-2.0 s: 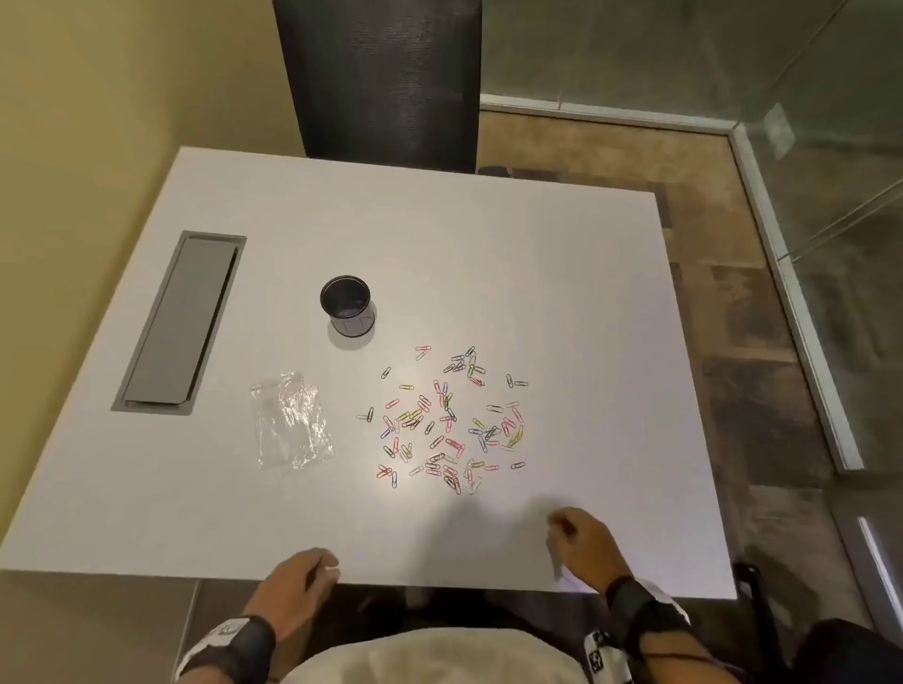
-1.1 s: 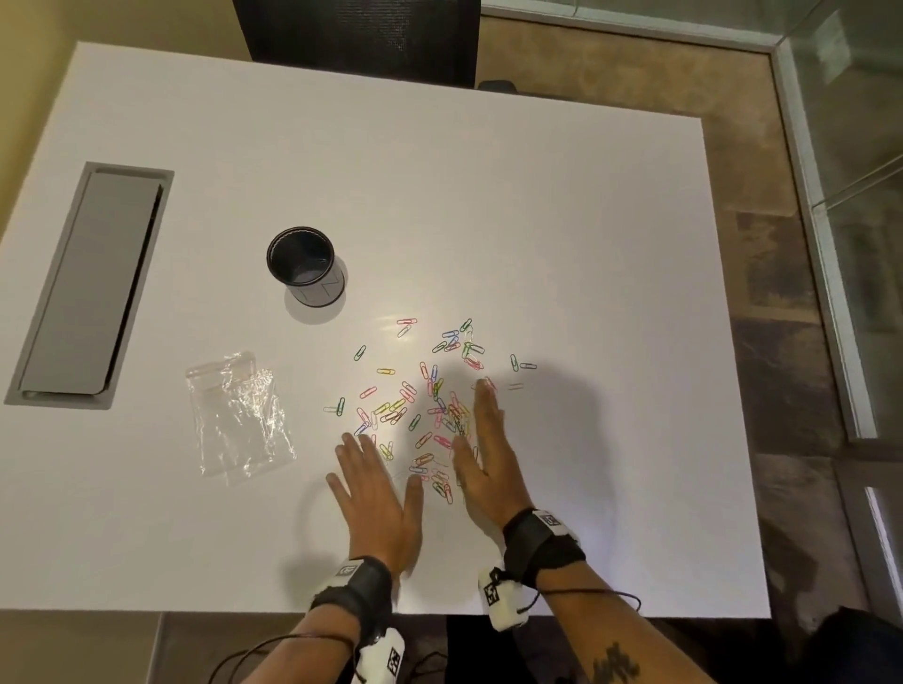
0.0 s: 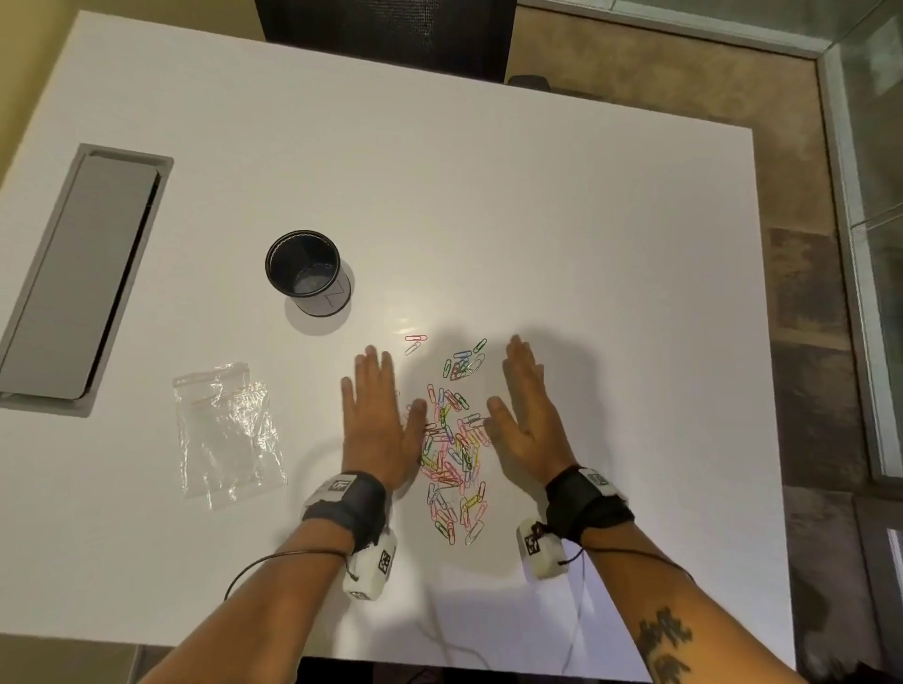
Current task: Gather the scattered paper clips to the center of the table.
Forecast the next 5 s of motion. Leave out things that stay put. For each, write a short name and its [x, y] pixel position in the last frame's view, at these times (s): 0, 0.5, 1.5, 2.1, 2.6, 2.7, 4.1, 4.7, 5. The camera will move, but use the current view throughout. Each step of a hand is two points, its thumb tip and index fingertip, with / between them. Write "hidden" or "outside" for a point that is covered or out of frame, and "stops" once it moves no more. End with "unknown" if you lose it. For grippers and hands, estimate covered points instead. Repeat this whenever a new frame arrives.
colorful paper clips: [454, 444] [451, 459] [479, 466] [453, 474] [454, 466] [455, 460] [449, 448] [439, 461] [468, 458]
left hand: [414, 398]/[385, 357] [410, 428]/[401, 381] [478, 472]/[474, 419] [344, 509]/[354, 453] [356, 517]/[357, 464] [358, 509]/[358, 461] [441, 487]/[408, 436] [407, 462]/[393, 416] [452, 453]/[445, 406]
right hand: [494, 398]/[515, 347] [430, 370]/[433, 317] [504, 457]/[531, 414] [443, 675]/[407, 608] [456, 578]/[425, 523] [457, 559]/[429, 504] [458, 464]/[474, 406] [446, 475]/[437, 417] [484, 481]/[514, 422]

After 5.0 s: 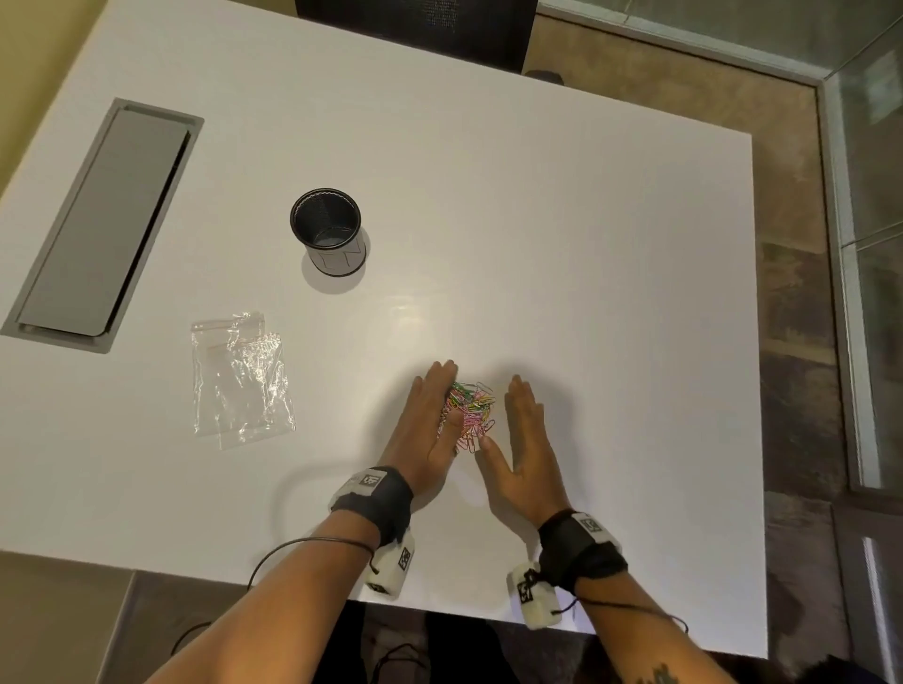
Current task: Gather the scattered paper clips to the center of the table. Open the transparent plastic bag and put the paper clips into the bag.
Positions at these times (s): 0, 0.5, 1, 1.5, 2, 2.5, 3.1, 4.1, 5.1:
colorful paper clips: [470, 413] [447, 413] [434, 409] [448, 399] stops
transparent plastic zip bag: [254, 388] [254, 388] [254, 388] [254, 388] [247, 382] [221, 404] [380, 393] [436, 426] [418, 429]
left hand: [456, 406]/[450, 367] [391, 435]/[393, 391] [284, 435]/[276, 404] [272, 443]/[260, 412] [273, 445]/[260, 410] [181, 375]/[223, 422] [370, 411]/[356, 434] [428, 449]/[421, 437] [397, 450]/[397, 449]
right hand: [484, 437]/[515, 383] [434, 448]/[481, 384] [441, 421]/[455, 364] [248, 358]/[275, 307] [237, 332]/[234, 328] [241, 388]/[235, 392] [414, 414]/[412, 432] [462, 441]/[458, 430] [444, 459]/[443, 437]

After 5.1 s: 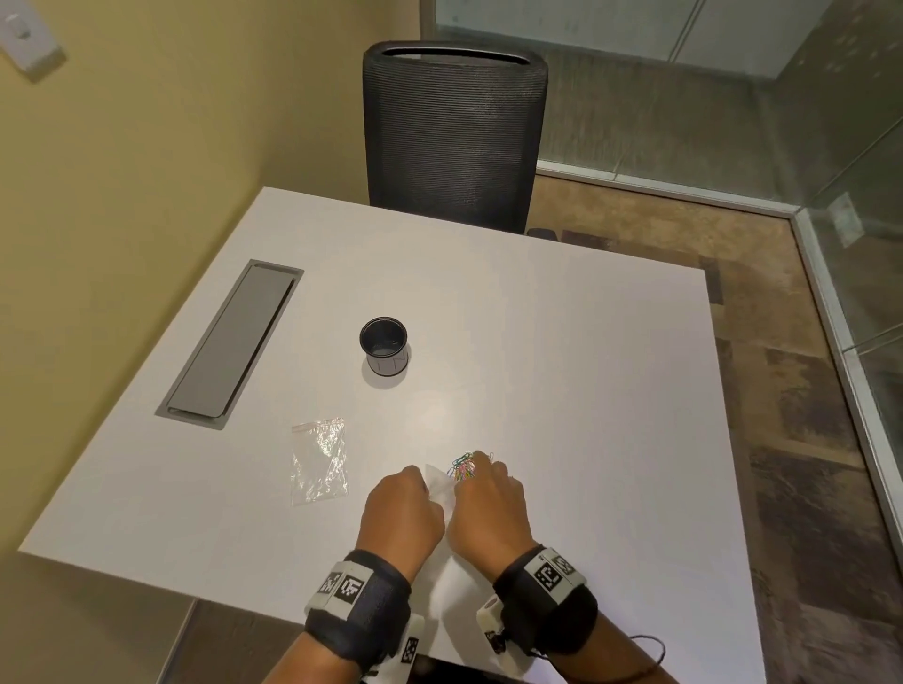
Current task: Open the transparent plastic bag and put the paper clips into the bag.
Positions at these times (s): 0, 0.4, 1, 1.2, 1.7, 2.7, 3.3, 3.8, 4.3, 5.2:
colorful paper clips: [461, 468] [464, 473] [467, 481] [459, 476] [459, 485] [478, 495] [470, 486] [462, 489] [458, 488] [473, 498]
transparent plastic zip bag: [442, 482] [439, 473] [414, 467] [410, 467] [401, 469] [422, 478] [435, 473] [433, 480] [435, 482] [431, 473]
left hand: [427, 493]/[427, 494] [421, 480]/[421, 483] [392, 466]/[395, 462] [389, 471]/[392, 465] [382, 471]/[382, 469] [402, 476]/[403, 479] [419, 469]/[419, 472] [420, 465]/[424, 471] [416, 462]/[424, 469] [405, 459]/[411, 466]
right hand: [460, 506]/[460, 492] [447, 490]/[437, 478] [466, 493]/[490, 451] [448, 492]/[471, 449] [483, 507]/[474, 497] [508, 487]/[509, 477] [461, 453]/[458, 437] [445, 469]/[444, 450] [441, 471]/[440, 452] [478, 449]/[475, 438]

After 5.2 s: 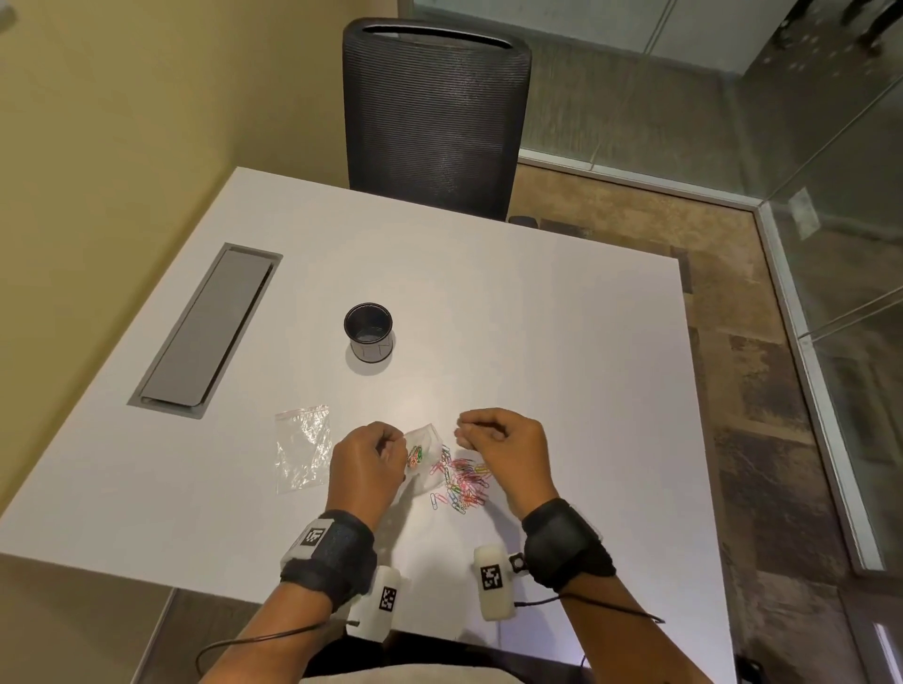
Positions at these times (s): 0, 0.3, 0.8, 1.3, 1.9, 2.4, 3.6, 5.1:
colorful paper clips: [461, 481] [461, 481] [453, 470] [440, 467] [449, 472] [458, 476] hidden [446, 470]
transparent plastic zip bag: [422, 457] [410, 454] [405, 455] [398, 459] [400, 459] [409, 455] [404, 457] [389, 462]
left hand: [396, 443]/[402, 450] [384, 444]/[391, 450] [378, 451]/[385, 453] [371, 453]/[380, 456] [376, 453]/[382, 458] [388, 449]/[392, 454] [391, 442]/[394, 448] [364, 461]/[373, 464]
right hand: [468, 432]/[465, 421] [461, 523]/[497, 485] [452, 498]/[470, 463] [447, 506]/[444, 475] [476, 515]/[468, 501] [486, 467]/[488, 454] [415, 447]/[403, 447] [476, 458]/[477, 438]

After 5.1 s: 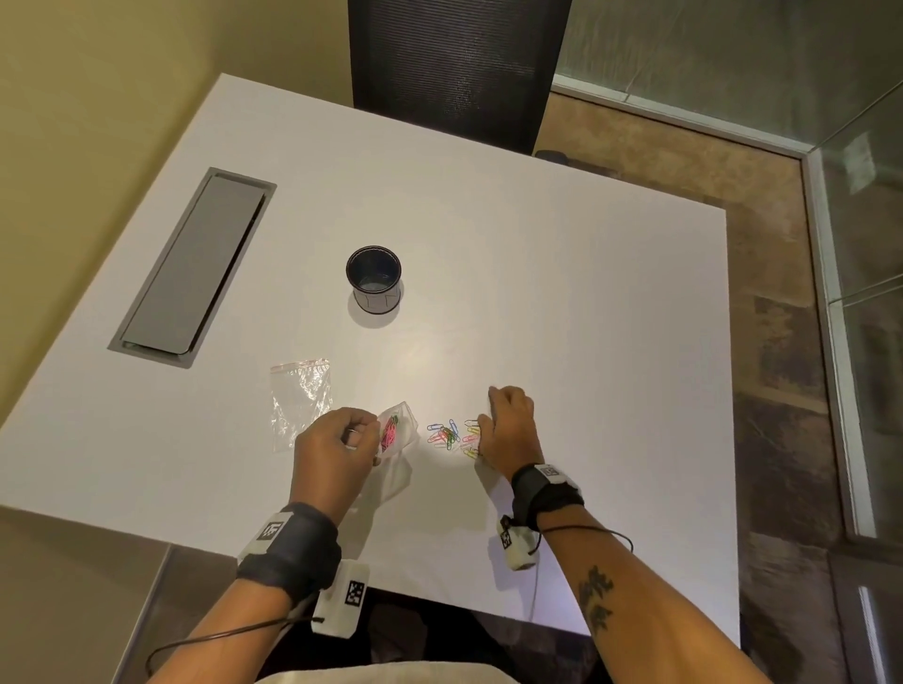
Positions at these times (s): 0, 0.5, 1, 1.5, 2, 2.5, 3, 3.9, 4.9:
colorful paper clips: [456, 437] [493, 435] [475, 441] [474, 441] [471, 439] [458, 440] [458, 443] [439, 435] [414, 428]
transparent plastic zip bag: [395, 430] [392, 431] [396, 432] [398, 436] [398, 440] stops
left hand: [368, 427]/[377, 432] [365, 430]/[374, 433] [370, 430]/[378, 431] [371, 432]/[379, 435] [371, 436]/[378, 439] [376, 436]/[383, 440] [380, 439]/[384, 443] [395, 440]/[392, 449] [385, 438]/[390, 444]
right hand: [488, 423]/[490, 401] [437, 443]/[433, 435] [494, 439]/[490, 430] [492, 451]/[491, 430] [467, 466]/[485, 425] [485, 465]/[465, 440] [481, 461]/[479, 465] [428, 428]/[430, 411] [407, 429]/[408, 414]

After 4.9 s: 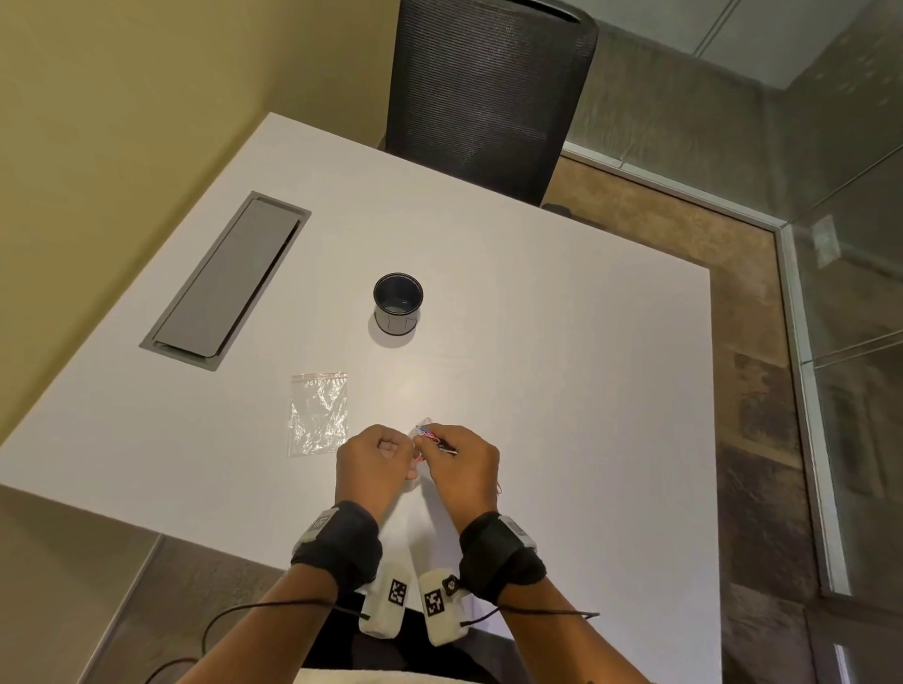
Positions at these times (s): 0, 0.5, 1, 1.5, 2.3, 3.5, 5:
colorful paper clips: [430, 439] [422, 440] [414, 446] [467, 459] [463, 454] [466, 460] [472, 464]
transparent plastic zip bag: [418, 454] [417, 453] [414, 453] [414, 442] [397, 447] [395, 452] [398, 455]
left hand: [404, 446]/[408, 451] [400, 440]/[407, 446] [397, 440]/[405, 442] [393, 440]/[396, 444] [375, 450]/[379, 454] stops
right hand: [424, 438]/[425, 425] [423, 442]/[413, 436] [431, 442]/[408, 434] [467, 438]/[470, 430] [473, 476]/[472, 446] [476, 485]/[476, 463] [486, 471]/[485, 462]

